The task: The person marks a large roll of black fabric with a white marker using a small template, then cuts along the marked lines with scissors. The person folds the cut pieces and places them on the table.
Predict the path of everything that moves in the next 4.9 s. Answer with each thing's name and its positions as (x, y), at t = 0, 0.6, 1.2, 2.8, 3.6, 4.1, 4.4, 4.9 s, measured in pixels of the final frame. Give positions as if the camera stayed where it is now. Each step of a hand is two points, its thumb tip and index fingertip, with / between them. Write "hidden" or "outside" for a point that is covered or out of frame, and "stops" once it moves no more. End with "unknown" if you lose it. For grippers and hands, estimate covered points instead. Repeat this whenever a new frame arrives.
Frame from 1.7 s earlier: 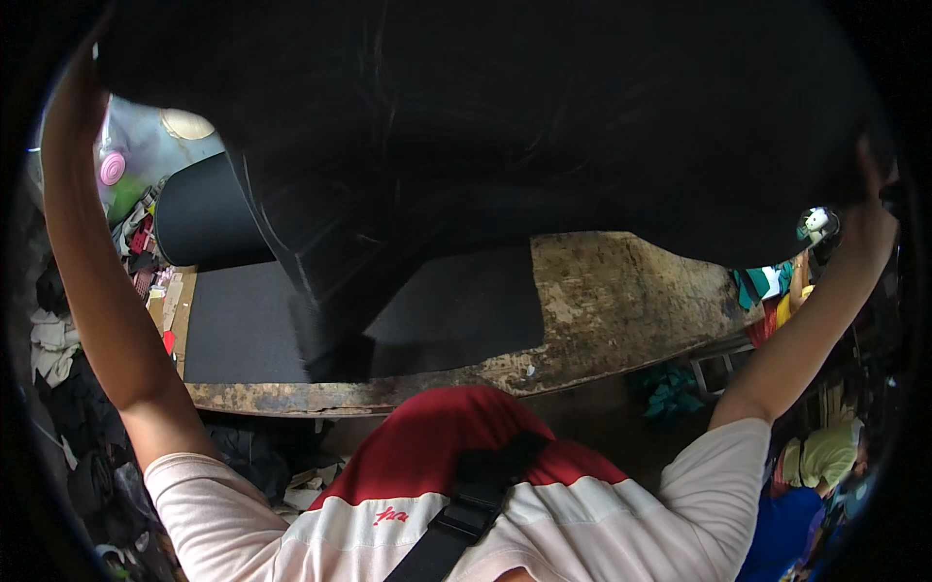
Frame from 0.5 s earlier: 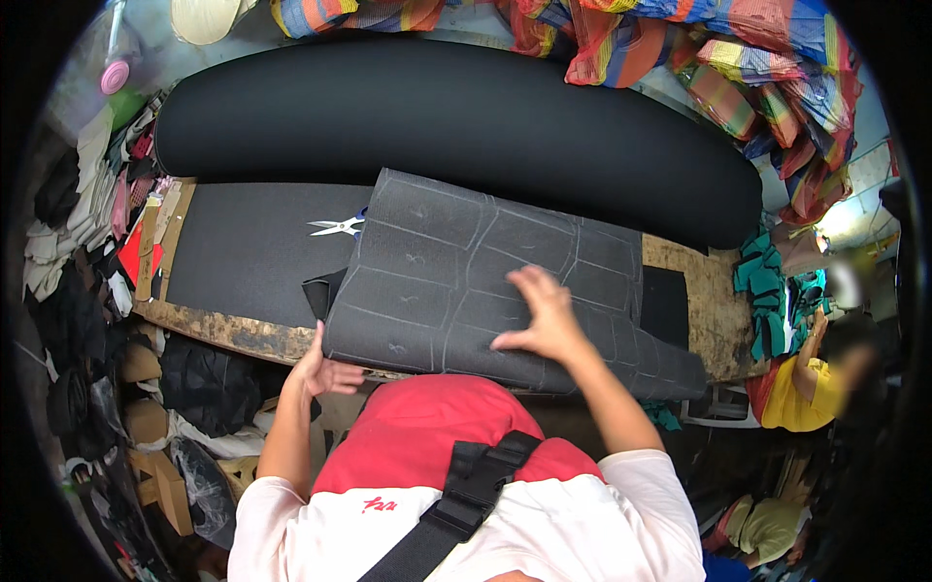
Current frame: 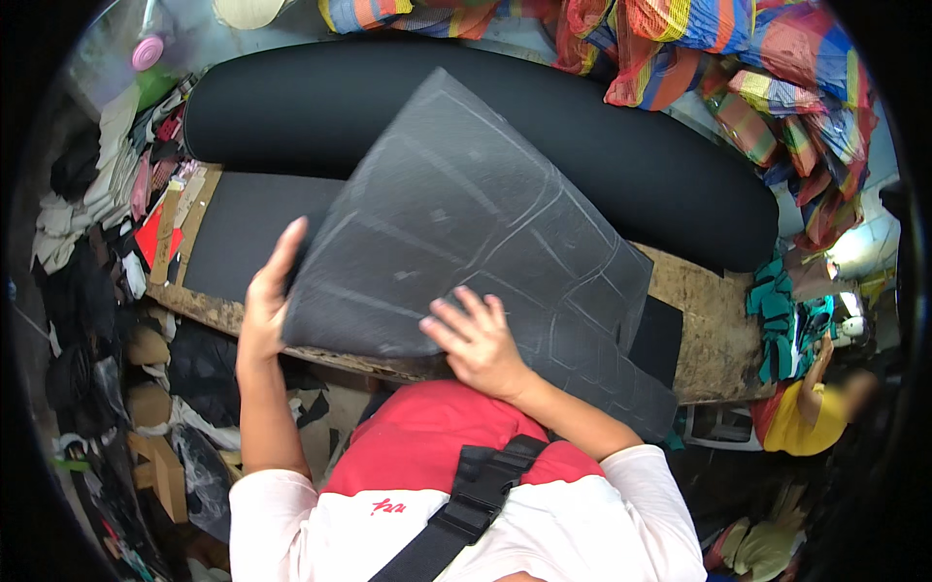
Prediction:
dark fabric sheet with white pattern markings: (466, 262) (418, 290) (415, 283) (405, 312) (430, 312) (431, 313) (428, 314) (427, 304)
left hand: (321, 286)/(305, 230) (312, 250)/(323, 225) (282, 236)/(271, 224) (261, 280)/(266, 293) (251, 276)/(255, 284) (232, 286)/(236, 293) (231, 295)/(235, 300) (246, 304)/(251, 305)
right hand: (454, 351)/(431, 325) (441, 277)/(457, 210) (596, 251)/(606, 274) (518, 529)/(522, 530) (524, 461)/(523, 461) (539, 444)/(534, 442) (541, 438)/(534, 437) (556, 422)/(546, 419)

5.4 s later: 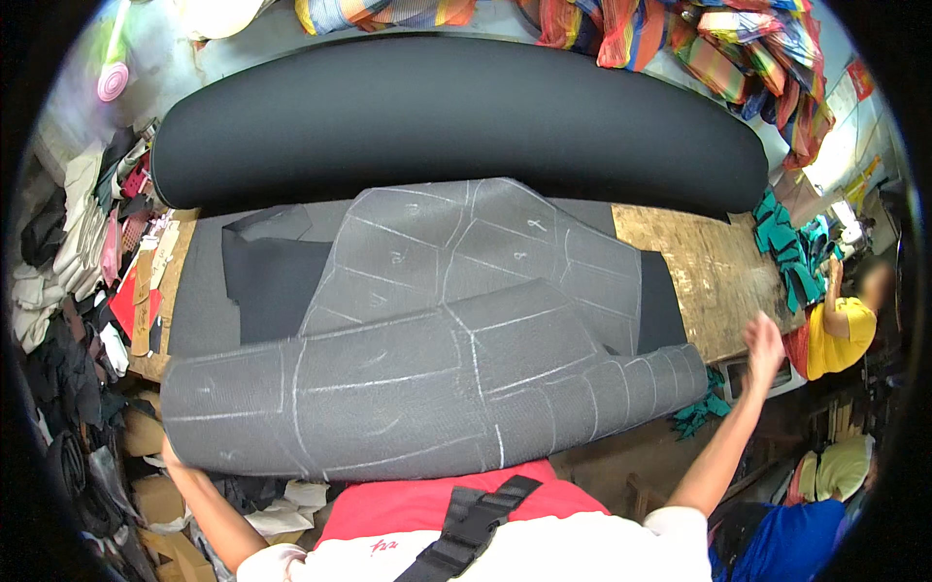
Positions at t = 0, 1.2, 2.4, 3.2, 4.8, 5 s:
dark fabric sheet with white pattern markings: (444, 342) (427, 377) (394, 375) (396, 251) (442, 314) (444, 309)
left hand: (189, 402)/(193, 399) (250, 372)/(253, 363) (244, 364)/(250, 361) (175, 210)/(168, 199) (377, 289)/(357, 262) (391, 292)/(373, 284)
right hand: (758, 321)/(753, 318) (606, 318)/(625, 290) (499, 280)/(500, 239) (595, 130)/(610, 103) (479, 274)/(496, 255) (495, 232)/(507, 232)

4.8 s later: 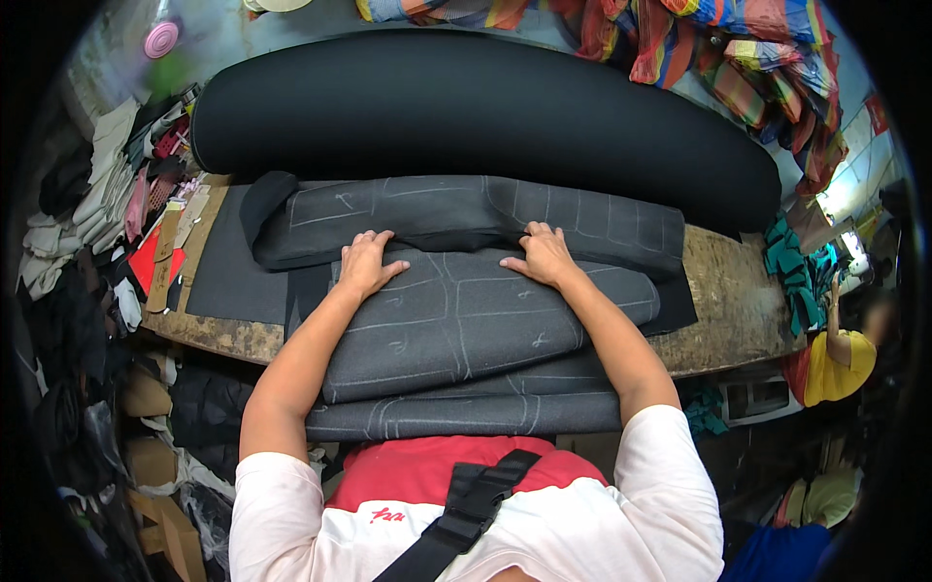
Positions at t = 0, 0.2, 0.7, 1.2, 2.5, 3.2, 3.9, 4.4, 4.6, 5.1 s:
dark fabric sheet with white pattern markings: (466, 298) (469, 292) (456, 321) (421, 310) (480, 309) (502, 289) (502, 293) (509, 295) (511, 295) (514, 288)
blue-handled scissors: (438, 213) (438, 213) (438, 213) (441, 213) (591, 384) (611, 395) (578, 415) (563, 388) (563, 389) (560, 396)
left hand: (406, 268)/(389, 241) (421, 271)/(403, 262) (488, 382)/(474, 364) (464, 327)/(488, 336) (418, 203)/(423, 213) (496, 206)/(487, 203) (510, 251)/(502, 223) (521, 317)/(512, 275) (524, 323)/(509, 271) (529, 347)/(512, 284)
right hand: (504, 264)/(521, 247) (524, 225)/(535, 225) (547, 359)/(541, 357) (475, 222)/(467, 208) (619, 447)/(573, 421) (627, 462)/(591, 427) (592, 477)/(568, 445) (564, 460)/(541, 414) (557, 464)/(543, 416) (544, 461)/(550, 438)

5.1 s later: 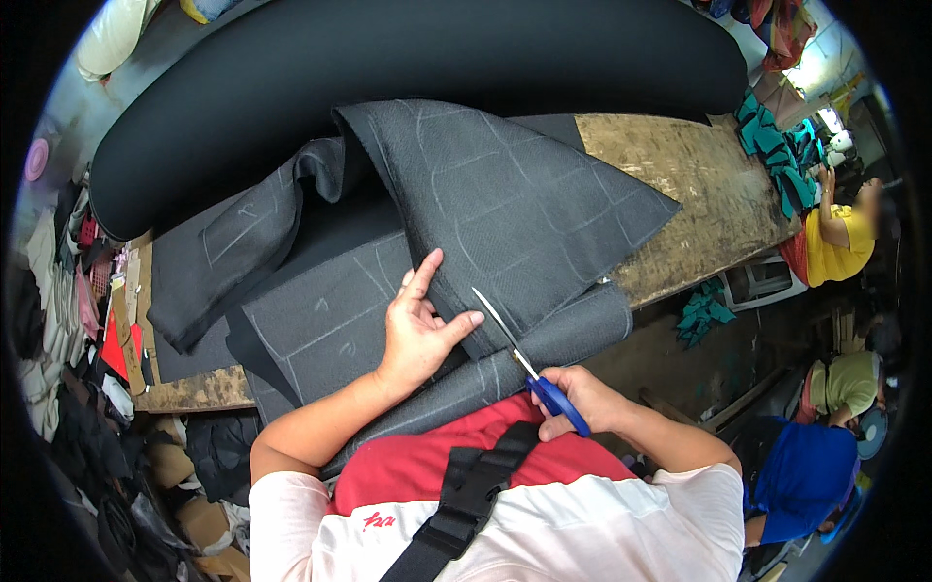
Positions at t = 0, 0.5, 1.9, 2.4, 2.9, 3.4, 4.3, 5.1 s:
dark fabric sheet with white pattern markings: (444, 255) (438, 253) (409, 255) (406, 261) (403, 268) (402, 273) stops
blue-handled scissors: (529, 368) (524, 361) (522, 337) (532, 328) (533, 317) (561, 313) (509, 306) (529, 291)
left hand: (479, 318)/(442, 249) (490, 341)/(435, 264) (479, 331)/(430, 265) (496, 340)/(492, 332) (521, 367)/(524, 360) (539, 380)/(551, 356) (550, 403)/(567, 363) (300, 274)/(384, 266)
right hand: (529, 441)/(535, 406) (537, 448)/(529, 396) (536, 418)/(555, 386) (554, 396)/(576, 367) (585, 383)/(564, 348) (616, 376)/(587, 341) (566, 366)/(533, 322) (589, 351)/(556, 316)

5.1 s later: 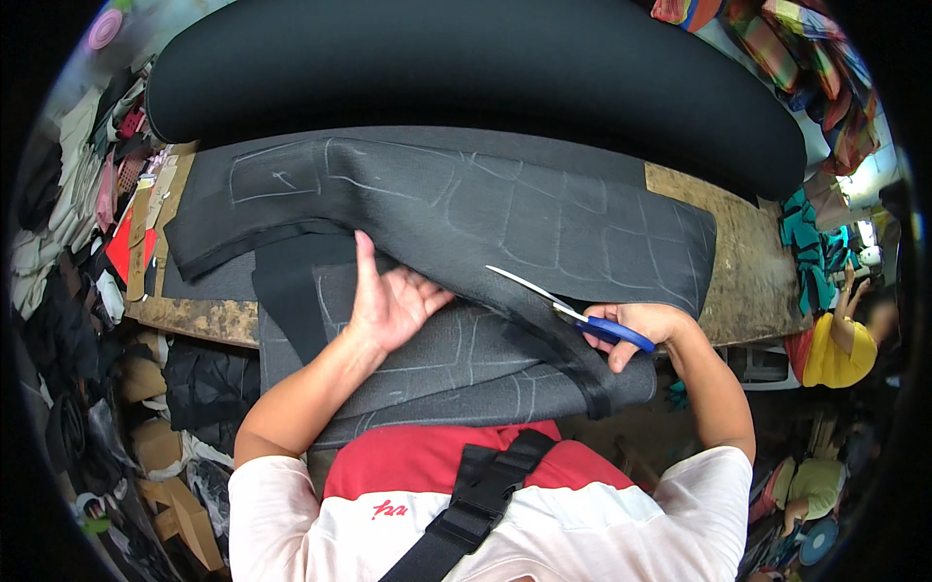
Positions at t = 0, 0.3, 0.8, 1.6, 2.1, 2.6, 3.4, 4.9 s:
dark fabric sheet with white pattern markings: (451, 262) (448, 259) (454, 261) (443, 271) (435, 274) (423, 269) (402, 265) (375, 248)
blue-handled scissors: (572, 313) (582, 307) (570, 321) (536, 320) (506, 320) (465, 326) (450, 330) (322, 320)
left hand: (357, 230)/(436, 249) (288, 190)/(272, 180) (496, 313)/(509, 319) (527, 346)/(536, 355) (539, 369)/(541, 373) (541, 386)/(531, 386) (370, 345)/(373, 321) (251, 320)/(209, 336)
right hand: (613, 383)/(588, 342) (623, 374)/(600, 337) (612, 380)/(598, 350) (580, 379)/(567, 341) (556, 385)/(533, 342) (516, 388)/(511, 345) (515, 393)/(474, 355) (348, 372)/(368, 340)

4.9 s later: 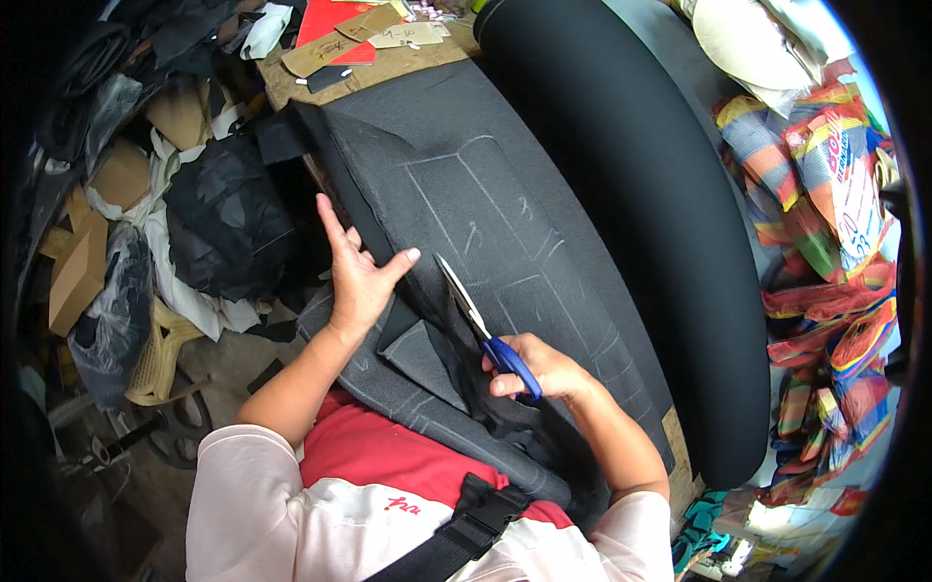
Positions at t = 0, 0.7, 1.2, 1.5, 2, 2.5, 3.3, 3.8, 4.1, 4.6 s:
dark fabric sheet with white pattern markings: (488, 284) (481, 286) (480, 279) (486, 269) (507, 283) (519, 308) (533, 329) stops
blue-handled scissors: (482, 330) (454, 310) (445, 302) (427, 285) (401, 277) (378, 302) (404, 288) (448, 308) (491, 323) (529, 336)
dark fabric offcut strip: hidden hidden hidden hidden hidden hidden (299, 188) (479, 192) (549, 236) (577, 274)
left hand: (416, 256)/(336, 200) (408, 292)/(398, 278) (371, 256)/(357, 225) (383, 267)/(351, 204) (357, 242)/(331, 193) (333, 244)/(310, 195) (305, 213)/(266, 155) (433, 254)/(460, 139) (498, 283)/(545, 182) (523, 301)/(576, 230)
right hand: (488, 396)/(487, 373) (460, 374)/(474, 353) (448, 357)/(466, 346) (429, 345)/(435, 330) (393, 344)/(405, 321) (357, 367)/(375, 351) (393, 387)/(391, 323) (405, 397)/(435, 336) (450, 417)/(465, 333) (472, 418)/(503, 312)

